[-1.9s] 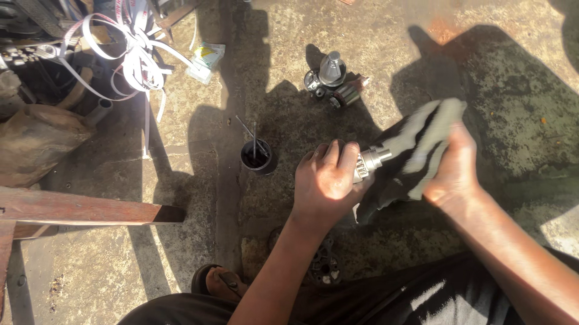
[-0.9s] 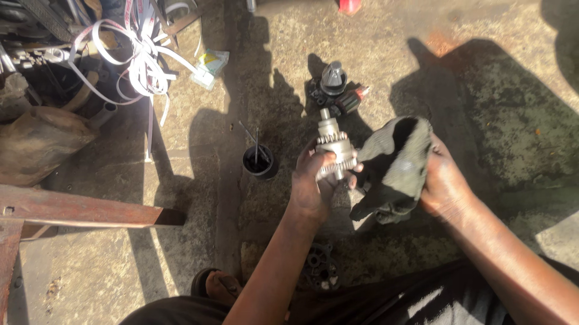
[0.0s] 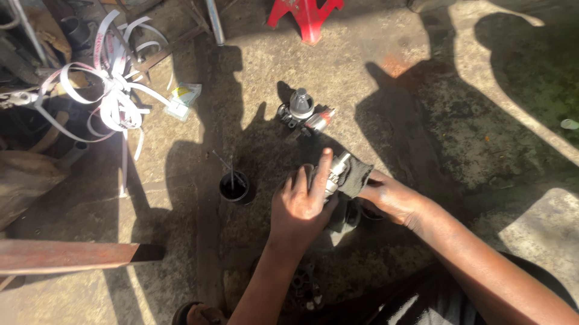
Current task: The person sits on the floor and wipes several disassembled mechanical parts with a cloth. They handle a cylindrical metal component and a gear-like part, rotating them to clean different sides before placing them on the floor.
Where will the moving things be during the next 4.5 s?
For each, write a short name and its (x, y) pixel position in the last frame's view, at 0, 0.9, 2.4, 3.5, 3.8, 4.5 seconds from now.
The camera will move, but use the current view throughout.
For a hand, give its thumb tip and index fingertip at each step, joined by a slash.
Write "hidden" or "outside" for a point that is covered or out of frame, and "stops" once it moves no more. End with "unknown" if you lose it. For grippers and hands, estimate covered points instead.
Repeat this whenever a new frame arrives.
dark green cloth rag: (350, 190) (362, 184) (360, 193) (363, 175) (361, 190) (351, 194)
left hand: (336, 198)/(327, 149) (350, 188)/(322, 156) (350, 192)/(339, 150) (337, 190)/(358, 148) (348, 194)/(372, 169) (326, 193)/(367, 170)
right hand: (349, 187)/(342, 177) (353, 173)/(347, 172) (359, 172)/(349, 176) (354, 176)/(348, 162) (360, 174)/(349, 171) (347, 209)/(346, 198)

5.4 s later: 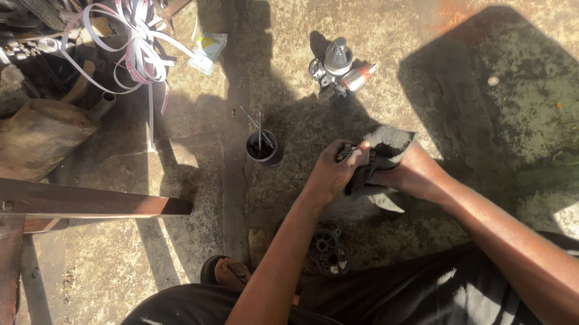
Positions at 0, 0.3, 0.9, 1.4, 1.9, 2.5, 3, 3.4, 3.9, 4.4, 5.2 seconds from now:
metal starter drive gear with shaft: (347, 153) (350, 146) (354, 143) (348, 150) (348, 151) (347, 141) (347, 136) (348, 138) (337, 131) (308, 139) (313, 128)
dark green cloth rag: (380, 158) (388, 148) (385, 152) (401, 133) (391, 140) (379, 155) (379, 152) (378, 152) (374, 151) (357, 146) (361, 146)
left hand: (368, 150)/(359, 151) (368, 146)/(357, 127) (360, 142)/(342, 112) (363, 148)/(346, 159) (378, 154)/(350, 153) (339, 127)/(337, 132) (346, 136)/(336, 129) (338, 132)/(333, 126) (336, 131)/(327, 124) (315, 126)/(311, 134) (293, 123)/(314, 123)
right hand: (364, 175)/(364, 153) (376, 160)/(371, 138) (407, 132)/(397, 132) (411, 130)/(399, 120) (394, 142)/(382, 133) (386, 138)/(373, 135) (386, 127)/(369, 124) (383, 128)/(366, 125) (377, 132)/(358, 130) (353, 176)/(348, 164) (349, 180)/(341, 169)

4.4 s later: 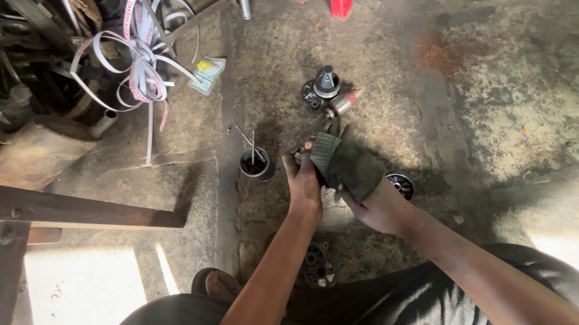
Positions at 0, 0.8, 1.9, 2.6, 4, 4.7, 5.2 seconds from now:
metal starter drive gear with shaft: (301, 157) (305, 147) (328, 136) (314, 151) (340, 160) stops
dark green cloth rag: (346, 165) (350, 165) (370, 160) (389, 149) (374, 161) (364, 171) (378, 154)
left hand: (308, 146)/(304, 152) (286, 143)/(307, 143) (309, 140)/(339, 137) (329, 152)/(325, 140) (347, 154)/(342, 142) (352, 153)/(345, 146) (344, 146)/(340, 148)
right hand: (343, 193)/(338, 182) (339, 198)/(331, 187) (375, 164)/(365, 162) (392, 146)/(388, 135) (351, 190)/(351, 149) (364, 162)/(357, 166) (359, 181)/(358, 156)

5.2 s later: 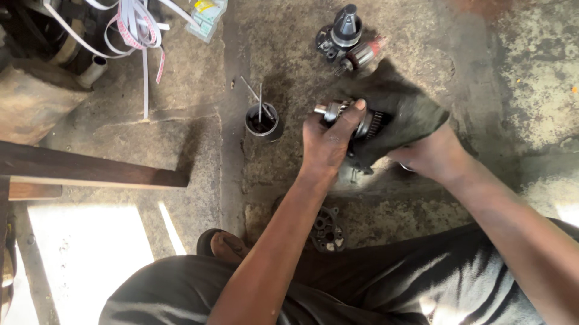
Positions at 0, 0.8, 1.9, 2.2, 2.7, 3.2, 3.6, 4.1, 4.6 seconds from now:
metal starter drive gear with shaft: (353, 118) (343, 114) (362, 133) (358, 134) (359, 136) (358, 114) (370, 106) (372, 119) (368, 116)
dark green cloth rag: (398, 116) (408, 113) (410, 127) (405, 124) (401, 123) (409, 126) (404, 128) (406, 126) (400, 122)
left hand: (360, 106)/(355, 109) (323, 92)/(345, 103) (343, 102)/(375, 123) (343, 105)/(372, 124) (343, 110)/(363, 119) (353, 107)/(350, 103) (363, 109)/(365, 94) (391, 122)/(379, 103) (388, 118)/(374, 96)
right hand: (374, 147)/(376, 118) (422, 89)/(409, 88) (390, 156)/(388, 120) (391, 156)/(384, 121) (368, 154)/(373, 143) (383, 131)/(375, 90) (401, 136)/(394, 115) (398, 120)/(392, 110) (395, 115)/(388, 107)

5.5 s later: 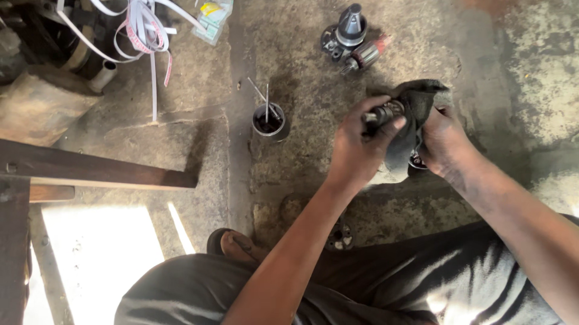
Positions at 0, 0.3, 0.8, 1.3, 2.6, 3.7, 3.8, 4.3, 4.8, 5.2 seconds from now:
metal starter drive gear with shaft: (384, 114) (371, 109) (377, 109) (375, 102) (335, 118) (375, 165) (377, 167) (369, 171) (373, 170) (366, 163)
dark green cloth rag: (410, 122) (399, 123) (398, 136) (398, 136) (395, 139) (407, 119) (412, 121) (403, 129) (402, 126) (445, 96)
left hand: (402, 122)/(388, 101) (370, 103)/(368, 104) (388, 121)/(380, 102) (389, 113)/(385, 86) (332, 103)/(336, 96) (366, 111)/(391, 128) (373, 109)/(380, 149) (342, 108)/(382, 132) (373, 103)/(364, 156) (363, 102)/(374, 141)
right hand: (409, 101)/(402, 102) (385, 138)/(381, 103) (413, 95)/(399, 99) (404, 115)/(385, 110) (415, 146)/(409, 137) (397, 150)/(391, 130) (399, 148)/(395, 135) (400, 148)/(391, 142) (391, 145)/(385, 144) (502, 50)/(480, 39)

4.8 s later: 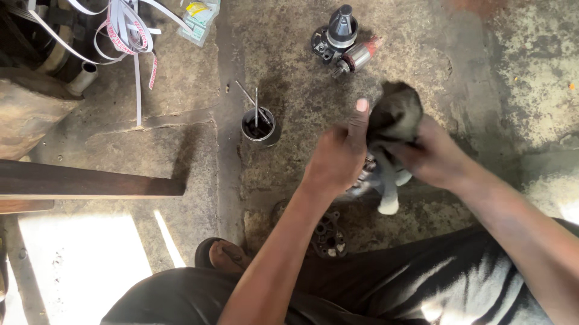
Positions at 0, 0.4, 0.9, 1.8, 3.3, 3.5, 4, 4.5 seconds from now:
metal starter drive gear with shaft: (365, 172) (358, 164) (356, 144) (351, 125) (325, 129) (341, 131) (317, 134) (309, 159)
dark green cloth rag: (394, 126) (436, 96) (381, 130) (374, 153) (352, 140) (362, 154) (348, 165) (366, 152)
left hand: (363, 104)/(356, 157) (354, 102)/(366, 141) (362, 122)/(357, 125) (364, 125)/(344, 112) (324, 111)/(324, 106) (340, 118)/(335, 116) (330, 138)/(318, 116) (294, 139)/(316, 146)
right hand: (382, 146)/(377, 145) (493, 50)/(470, 38) (381, 143)/(372, 137) (367, 158)/(359, 156) (363, 157)/(367, 156) (365, 149)/(354, 144) (361, 163)/(356, 159) (391, 128)/(376, 116)

